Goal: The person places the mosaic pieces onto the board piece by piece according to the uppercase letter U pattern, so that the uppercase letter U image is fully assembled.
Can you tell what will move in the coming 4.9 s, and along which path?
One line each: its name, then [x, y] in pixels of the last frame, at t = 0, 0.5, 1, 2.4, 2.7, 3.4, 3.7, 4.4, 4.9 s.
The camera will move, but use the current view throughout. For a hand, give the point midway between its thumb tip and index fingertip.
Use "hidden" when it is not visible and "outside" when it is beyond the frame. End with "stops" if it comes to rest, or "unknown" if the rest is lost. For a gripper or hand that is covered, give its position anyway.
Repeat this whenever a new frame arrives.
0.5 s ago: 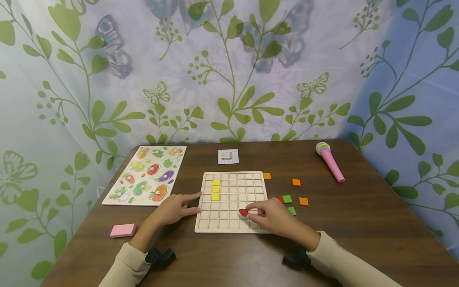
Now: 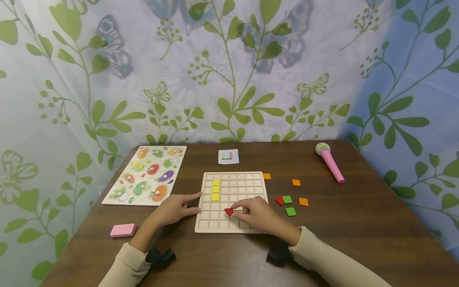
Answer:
red quarter-circle mosaic piece: [229, 211] [219, 208] [214, 206] stops
right hand: [234, 214] [223, 209] [218, 208] [219, 206] [219, 206] [220, 207] [224, 205] [266, 189] [290, 192]

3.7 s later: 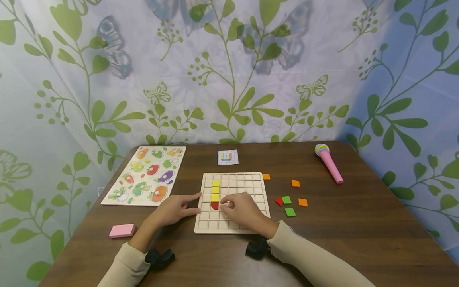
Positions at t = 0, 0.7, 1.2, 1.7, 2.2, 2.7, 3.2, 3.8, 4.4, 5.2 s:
green square mosaic piece: [290, 212] [290, 212] [290, 212] [290, 212] [290, 212] [290, 212] [290, 212] [286, 211] [276, 211] [264, 212]
right hand: [224, 206] [265, 190] [290, 192] [301, 208] [297, 213] [297, 214] [297, 214] [292, 214] [283, 214] [269, 215]

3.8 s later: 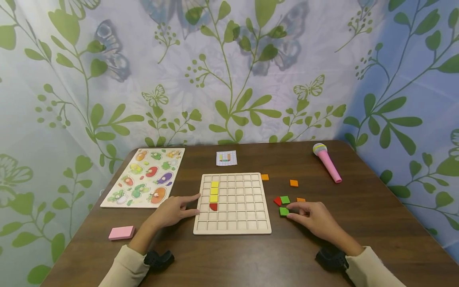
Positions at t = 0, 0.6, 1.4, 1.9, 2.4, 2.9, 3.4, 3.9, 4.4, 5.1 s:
green square mosaic piece: [284, 211] [275, 211] [262, 212] [250, 209] [244, 209] [233, 207] [223, 205] stops
right hand: [291, 214] [281, 214] [268, 215] [256, 212] [249, 212] [238, 209] [228, 206] stops

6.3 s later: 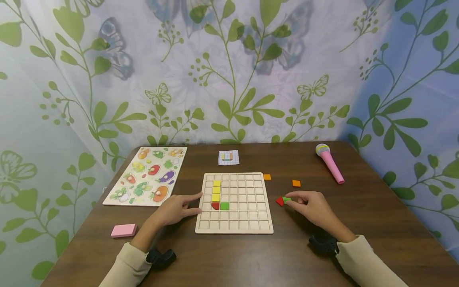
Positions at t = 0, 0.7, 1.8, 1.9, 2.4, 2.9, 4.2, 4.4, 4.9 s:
green square mosaic piece: [286, 199] [286, 200] [287, 200] [287, 200] [287, 200] [287, 199] [271, 201] [267, 203] [258, 206]
right hand: [289, 202] [295, 202] [294, 202] [293, 202] [293, 202] [294, 201] [276, 205] [273, 205] [264, 209]

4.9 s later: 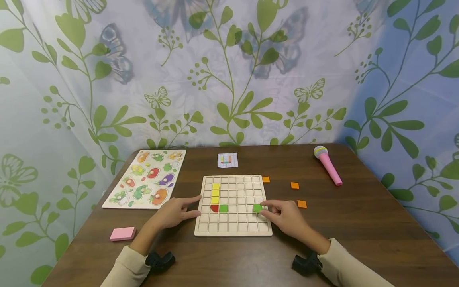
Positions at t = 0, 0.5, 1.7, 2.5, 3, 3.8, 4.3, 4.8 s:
green square mosaic piece: [257, 208] [249, 208] [232, 207] stops
right hand: [263, 210] [254, 210] [237, 209] [238, 209] [238, 209] [259, 207] [274, 208] [282, 204]

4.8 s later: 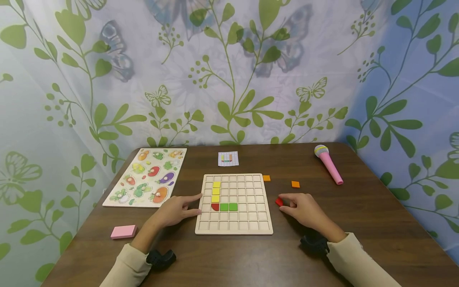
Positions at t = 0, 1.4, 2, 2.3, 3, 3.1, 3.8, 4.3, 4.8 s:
red quarter-circle mosaic piece: [279, 203] [277, 202] [276, 201] [275, 201] [270, 203] [269, 203] [255, 209] [248, 209] [248, 208]
right hand: [283, 203] [281, 205] [279, 205] [278, 205] [273, 206] [272, 207] [258, 212] [250, 212] [250, 211]

